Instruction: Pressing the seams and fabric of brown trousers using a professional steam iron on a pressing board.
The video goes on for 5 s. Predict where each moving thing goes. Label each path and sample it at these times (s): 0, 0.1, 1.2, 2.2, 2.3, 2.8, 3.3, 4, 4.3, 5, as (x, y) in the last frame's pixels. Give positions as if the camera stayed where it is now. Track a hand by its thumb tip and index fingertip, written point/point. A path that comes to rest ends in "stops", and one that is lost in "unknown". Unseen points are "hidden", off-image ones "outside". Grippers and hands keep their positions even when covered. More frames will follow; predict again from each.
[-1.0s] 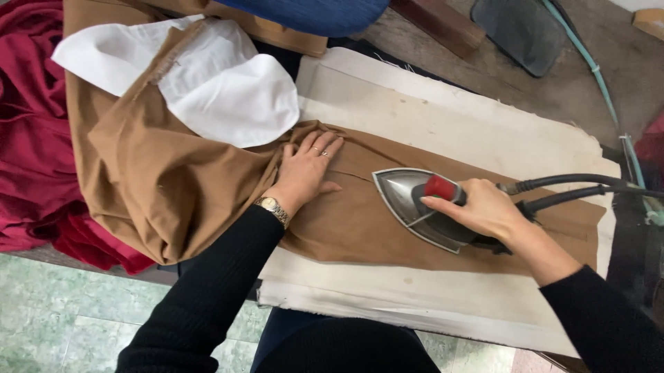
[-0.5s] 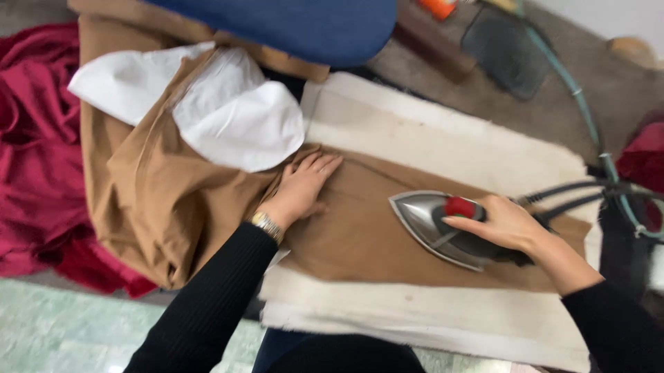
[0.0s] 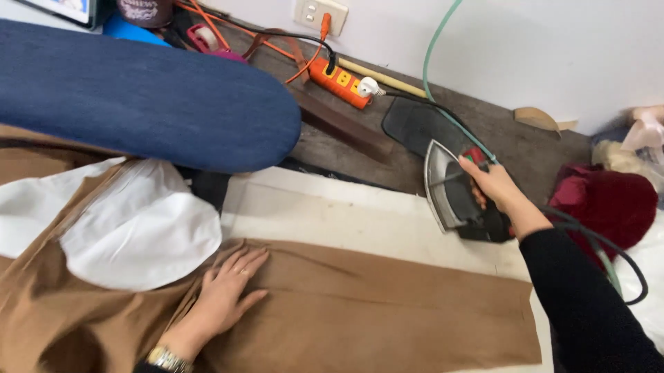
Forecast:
steam iron: (465, 195) (458, 178) (459, 187) stops
brown trousers with white pockets: (259, 316) (259, 316) (265, 303) (267, 306) (272, 306) (271, 315) (284, 335) (292, 325) (303, 323) (312, 316)
left hand: (264, 292)/(266, 254) (263, 291)/(266, 255) (189, 280)/(208, 243) outside (171, 366)/(155, 366) (90, 262)/(95, 245) (95, 340)/(74, 325) (209, 267)/(204, 264) (237, 263)/(238, 251) (283, 371)/(291, 343)
right hand: (458, 158)/(475, 186) (452, 141)/(468, 168) (537, 292)/(545, 297) (526, 308)/(523, 316) (523, 302)/(524, 314) (522, 306)/(529, 310) (528, 305)/(523, 308) (530, 311)/(530, 318) (530, 316)/(527, 313) (531, 325)/(529, 330)

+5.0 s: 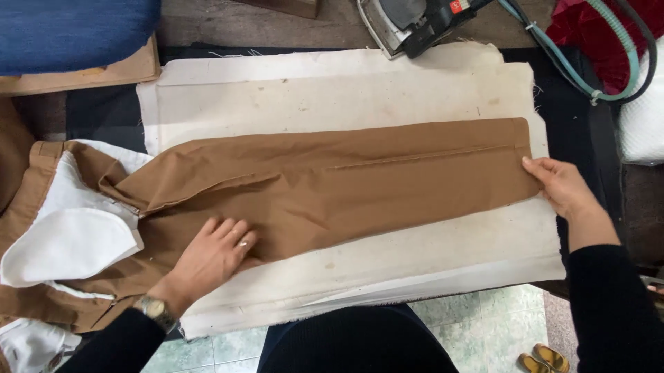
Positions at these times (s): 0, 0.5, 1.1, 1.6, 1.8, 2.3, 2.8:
steam iron: (407, 21) (407, 21) (407, 21) (407, 21) (407, 21) (407, 21) (426, 13)
brown trousers with white pockets: (244, 197) (257, 203) (265, 198) stops
left hand: (251, 255)/(256, 231) (240, 265)/(230, 267) (260, 188)/(262, 169) (333, 194)/(316, 155) (329, 194)/(311, 155) stops
right hand: (523, 160)/(522, 167) (519, 166)/(517, 169) (522, 144)/(527, 138) (458, 160)/(467, 133) (484, 156)/(495, 128) outside outside

